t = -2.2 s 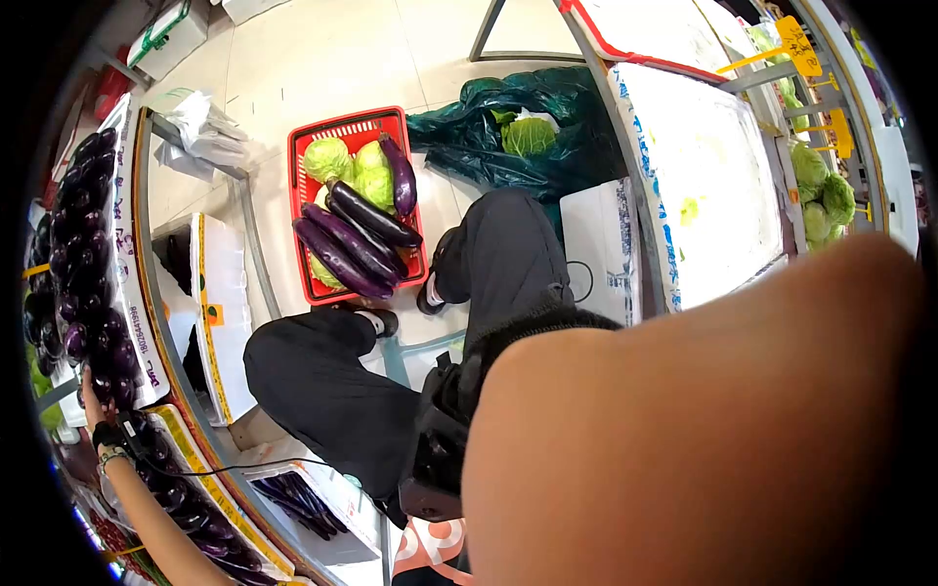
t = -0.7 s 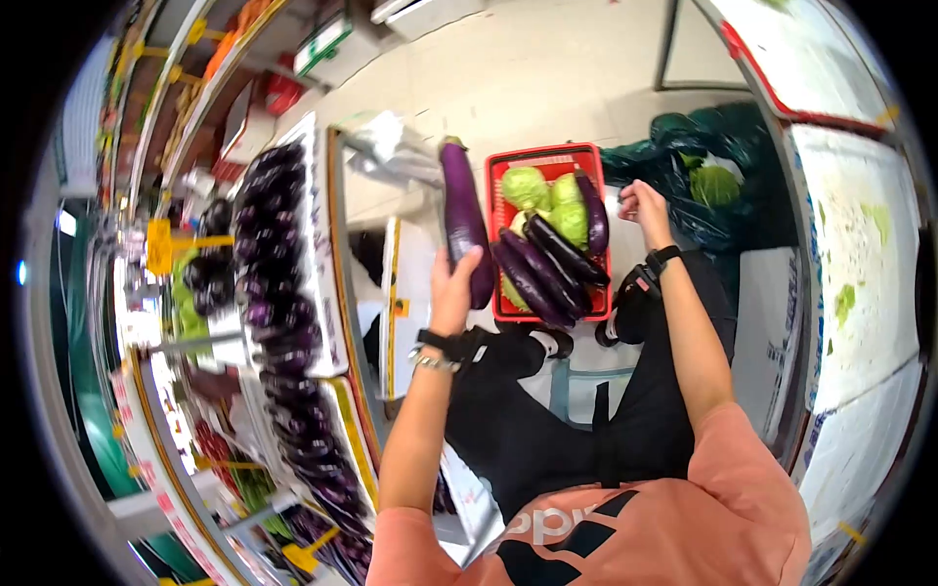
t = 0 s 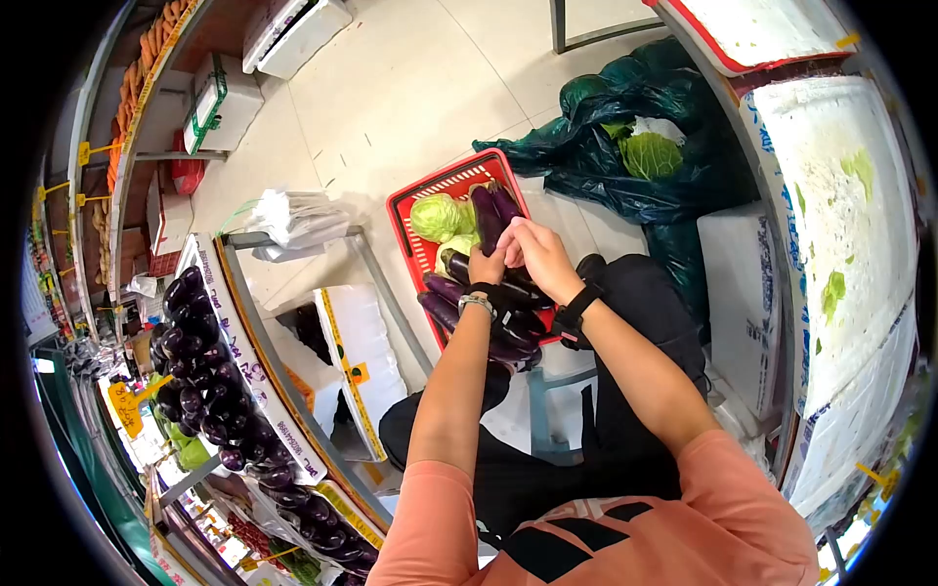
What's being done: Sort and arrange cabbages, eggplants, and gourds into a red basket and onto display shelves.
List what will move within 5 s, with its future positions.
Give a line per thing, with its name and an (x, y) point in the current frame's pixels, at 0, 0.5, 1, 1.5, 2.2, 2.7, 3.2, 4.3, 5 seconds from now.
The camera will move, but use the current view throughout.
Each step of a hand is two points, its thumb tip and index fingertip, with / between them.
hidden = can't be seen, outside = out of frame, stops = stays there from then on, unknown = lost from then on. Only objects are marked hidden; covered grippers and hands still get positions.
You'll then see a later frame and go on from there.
long purple eggplant: (243, 454) (237, 453) (231, 451) (232, 443) (309, 493) (481, 331) (472, 226) (450, 279) (450, 279)
left hand: (503, 239)/(485, 245) (481, 295)/(457, 278) (214, 471)/(224, 478) (217, 449)/(233, 444) (349, 547)/(318, 514) (483, 438)/(434, 406) (483, 395)/(466, 374) (419, 569)/(431, 560) outside/(399, 585)
right hand: (516, 220)/(502, 245) (517, 216)/(506, 240) (493, 231)/(491, 255) (479, 246)/(483, 270) (389, 464)/(379, 437) (473, 373)/(478, 349) (456, 242)/(466, 210) (538, 297)/(546, 284) (313, 489)/(323, 468)

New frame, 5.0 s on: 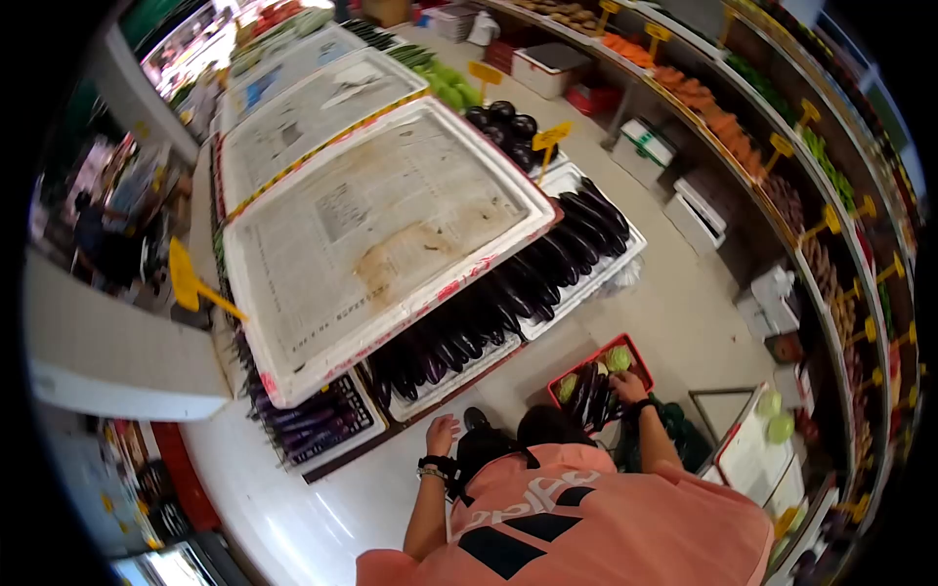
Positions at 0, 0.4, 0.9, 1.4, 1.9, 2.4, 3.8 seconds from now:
left hand: (450, 417)/(453, 414) (464, 378)/(474, 377) (554, 298)/(552, 303) (579, 270)/(553, 287) (575, 280)/(555, 295) (582, 278)/(559, 286) (643, 68)/(640, 69)
right hand: (612, 379)/(613, 379) (645, 403)/(643, 406) (666, 356)/(661, 360) (698, 330)/(694, 339) (705, 304)/(702, 311) (729, 285)/(725, 293) (666, 91)/(657, 95)

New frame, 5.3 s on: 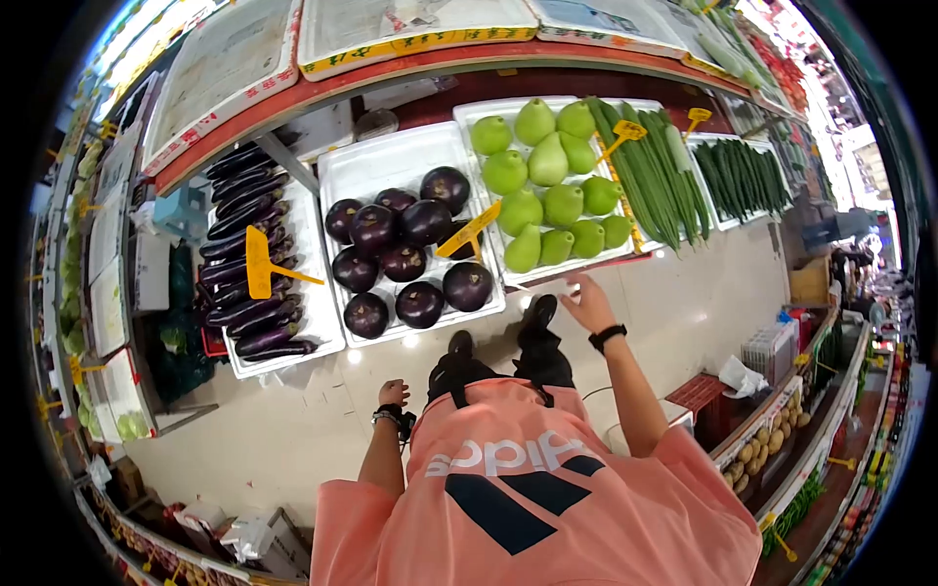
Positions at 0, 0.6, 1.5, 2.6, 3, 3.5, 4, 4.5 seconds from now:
pear-shaped green gourd: (523, 251) (523, 257) (636, 42) (567, 3) stops
left hand: (401, 379)/(402, 381) (448, 389)/(446, 389) (458, 354)/(456, 355) (460, 362)/(459, 363) (461, 372)/(461, 373) (463, 376)/(463, 377) (464, 374)/(464, 375) (452, 375)/(452, 376)
right hand: (560, 296)/(568, 279) (527, 249)/(529, 230) (659, 50)/(660, 31) (576, 13)/outside (557, 15)/outside (559, 22)/outside (592, 175)/(585, 148) (563, 257)/(558, 235)

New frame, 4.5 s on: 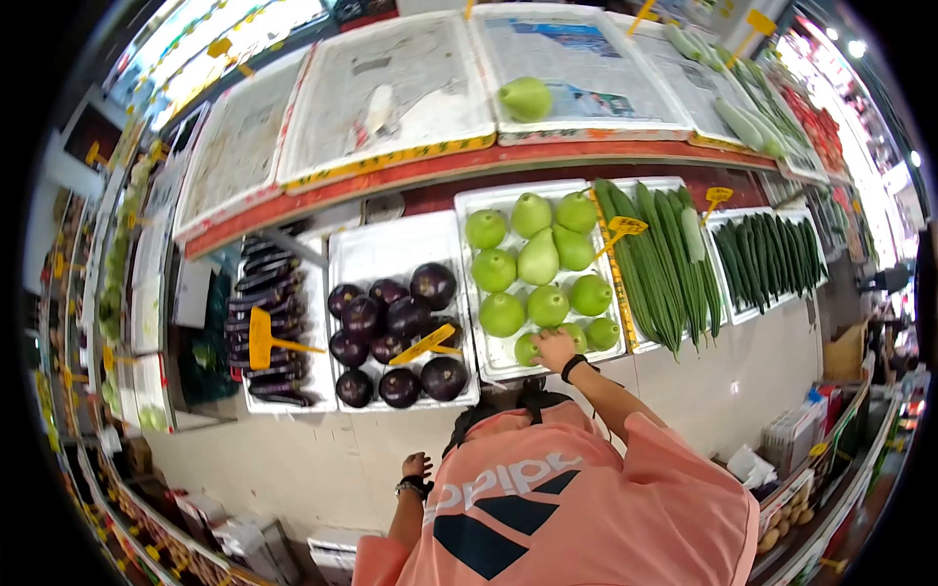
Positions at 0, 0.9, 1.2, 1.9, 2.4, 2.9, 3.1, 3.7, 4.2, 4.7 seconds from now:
pear-shaped green gourd with brown spots: (531, 349) (524, 376) (531, 370) (594, 157) (573, 86) (575, 93) stops
left hand: (422, 451)/(423, 451) (532, 415)/(520, 362) (537, 410)/(532, 363) (468, 411)/(451, 395) (463, 483)/(465, 484) (463, 467)/(461, 465) (455, 464)/(454, 461) (437, 436)/(436, 435) (441, 451)/(439, 448) (440, 449)/(438, 446)
right hand: (535, 363)/(533, 340) (546, 391)/(565, 362) (544, 412)/(559, 352) (584, 193)/(617, 135) (570, 116)/(589, 75) (592, 98)/(611, 57) (723, 112)/(685, 73) (815, 285)/(777, 197) (581, 358)/(586, 315) (566, 359)/(575, 324)

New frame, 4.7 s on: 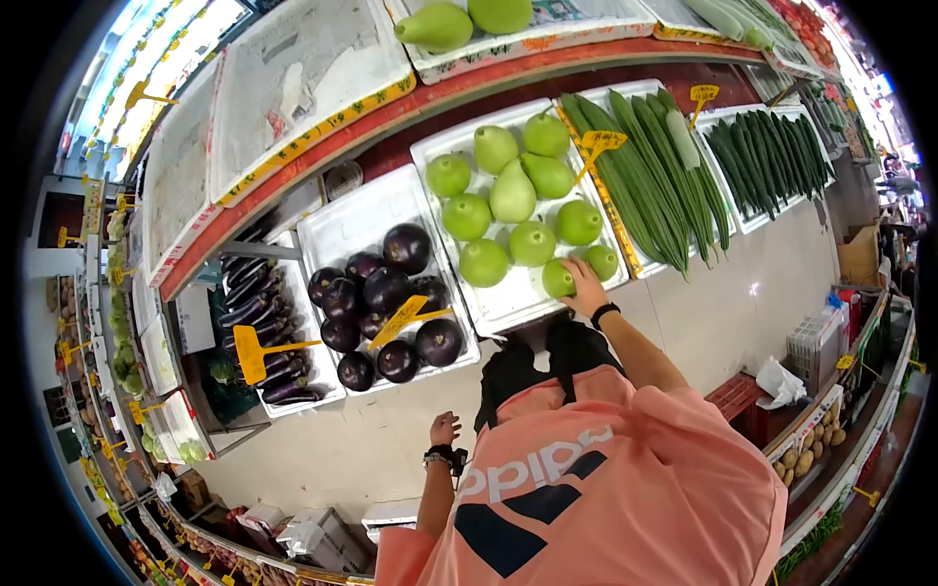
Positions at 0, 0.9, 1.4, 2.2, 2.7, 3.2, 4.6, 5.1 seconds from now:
pear-shaped green gourd with brown spots: (500, 10) (491, 4) (488, 9) (476, 16) (503, 23) outside (498, 8) (498, 8)
pear-shaped green gourd: (599, 262) (599, 262) (598, 266) (596, 267) (595, 269) (597, 268) outside outside
left hand: (451, 414)/(451, 411) outside outside (472, 9)/(452, 6) (481, 10)/outside outside (569, 255)/(549, 236) (550, 312)/(536, 299)
right hand: (562, 299)/(563, 260) (634, 268)/(632, 235) (616, 277)/(609, 241) (605, 272)/(600, 239) (605, 276)/(600, 241) (607, 275)/(603, 242) (613, 0)/outside (608, 8)/outside

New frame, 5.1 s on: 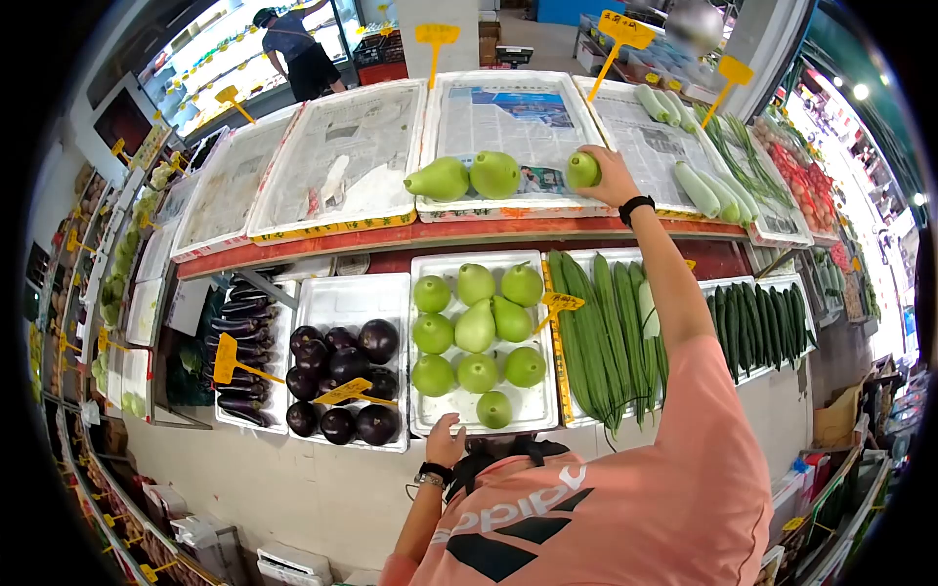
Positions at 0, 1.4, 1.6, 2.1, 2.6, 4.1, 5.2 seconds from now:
pear-shaped green gourd: (583, 170) (552, 170) stops
pear-shaped green gourd: (525, 366) (525, 366) (525, 366) (525, 366) (521, 365) (550, 371) (589, 164)
left hand: (464, 430)/(456, 416) (502, 429)/(488, 397) (503, 426)/(490, 395) (500, 422)/(487, 393) (504, 422)/(488, 394) (512, 412)/(480, 396) (509, 412)/(492, 393)
right hand: (582, 188)/(584, 149) (726, 366)/(669, 273) (681, 342)/(650, 284) (540, 389)/(547, 347) (521, 381)/(530, 347) (557, 379)/(559, 359) (592, 190)/(609, 143)

